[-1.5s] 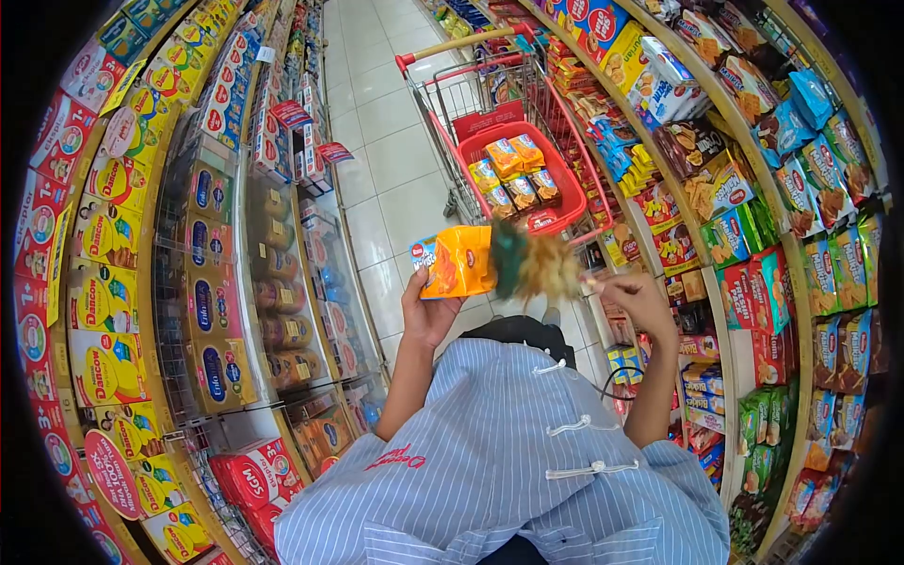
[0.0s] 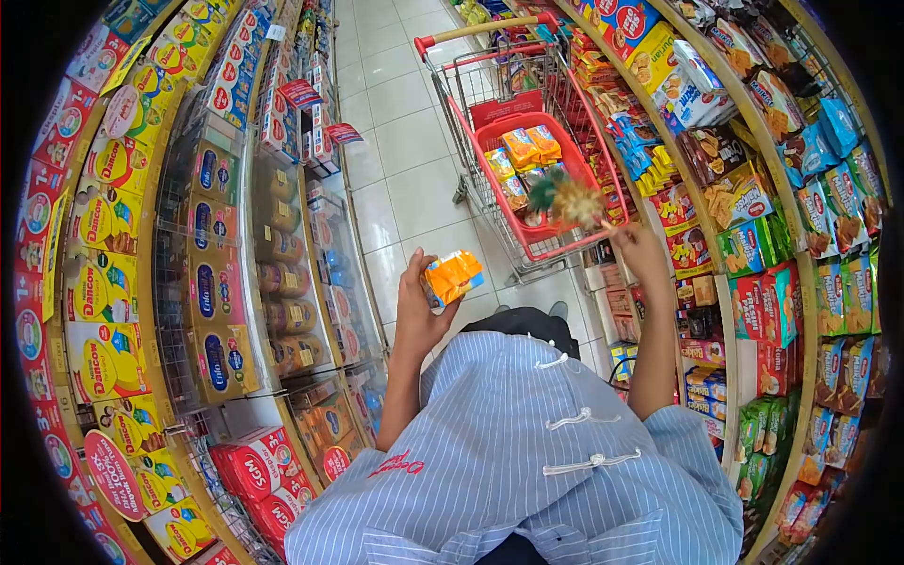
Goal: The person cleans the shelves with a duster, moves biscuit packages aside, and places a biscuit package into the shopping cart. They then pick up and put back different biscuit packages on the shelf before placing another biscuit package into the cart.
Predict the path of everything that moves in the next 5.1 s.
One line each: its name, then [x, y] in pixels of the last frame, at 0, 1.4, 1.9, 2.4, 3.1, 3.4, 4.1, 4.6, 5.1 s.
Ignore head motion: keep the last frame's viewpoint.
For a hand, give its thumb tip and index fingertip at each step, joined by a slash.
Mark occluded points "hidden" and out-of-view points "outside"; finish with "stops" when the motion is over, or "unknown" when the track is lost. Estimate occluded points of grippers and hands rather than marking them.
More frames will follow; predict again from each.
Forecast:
orange Malkist biscuit package: [452, 278] [728, 417] [796, 486] [806, 477] stops
left hand: [460, 296]/[417, 249] [736, 414]/[748, 387] [790, 490]/[815, 469] [782, 498]/[805, 488] [785, 504]/[803, 505] [782, 501]/[802, 503] [789, 499]/[809, 500] [794, 484]/[810, 497] [794, 491]/[812, 498]
right hand: [610, 233]/[619, 235] [735, 450]/[741, 437] [787, 510]/[794, 515] [796, 498]/[796, 504] [798, 500]/[802, 507] [798, 500]/[807, 505] [797, 503]/[808, 504] [793, 503]/[807, 502] [790, 511]/[806, 510]

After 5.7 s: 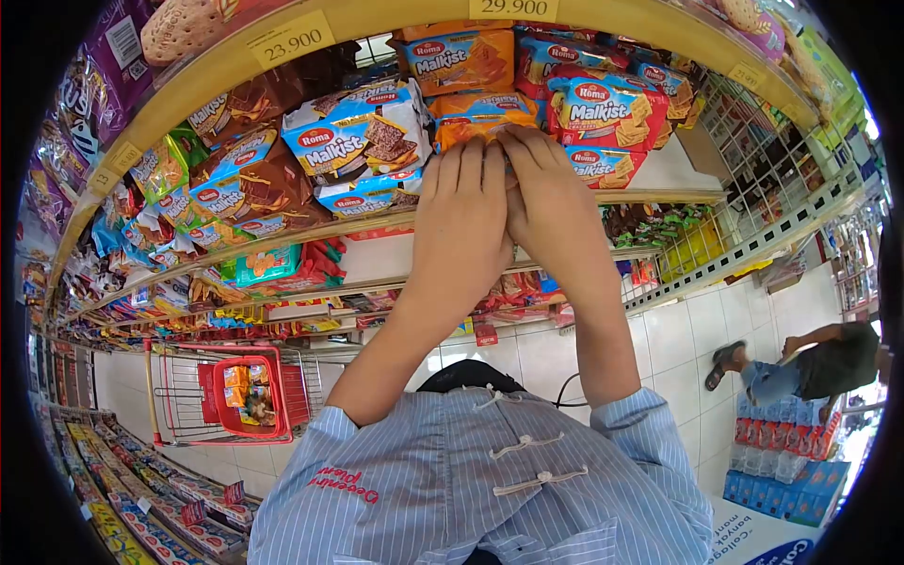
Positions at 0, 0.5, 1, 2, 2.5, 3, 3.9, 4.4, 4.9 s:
feather duster: [258, 404] [258, 404] [258, 404] [258, 404] [258, 404] [258, 404] [244, 416] [198, 388] [319, 368]
orange Malkist biscuit package: [483, 144] [487, 147] [485, 148] [492, 155] [491, 166] [491, 166] hidden hidden hidden
left hand: [497, 204]/[495, 146] [499, 188]/[488, 131] [516, 201]/[495, 151] [525, 195]/[518, 133] [491, 307]/[501, 272] [383, 386]/[378, 368] [265, 407]/[264, 409] [229, 413]/[231, 409] [231, 399]/[240, 404]
right hand: [517, 186]/[511, 136] [521, 176]/[508, 132] [444, 128]/[443, 127] [604, 145]/[663, 123] [639, 149]/[659, 123] [625, 137]/[638, 128] [227, 382]/[236, 379] [221, 398]/[229, 398] [339, 387]/[355, 385]

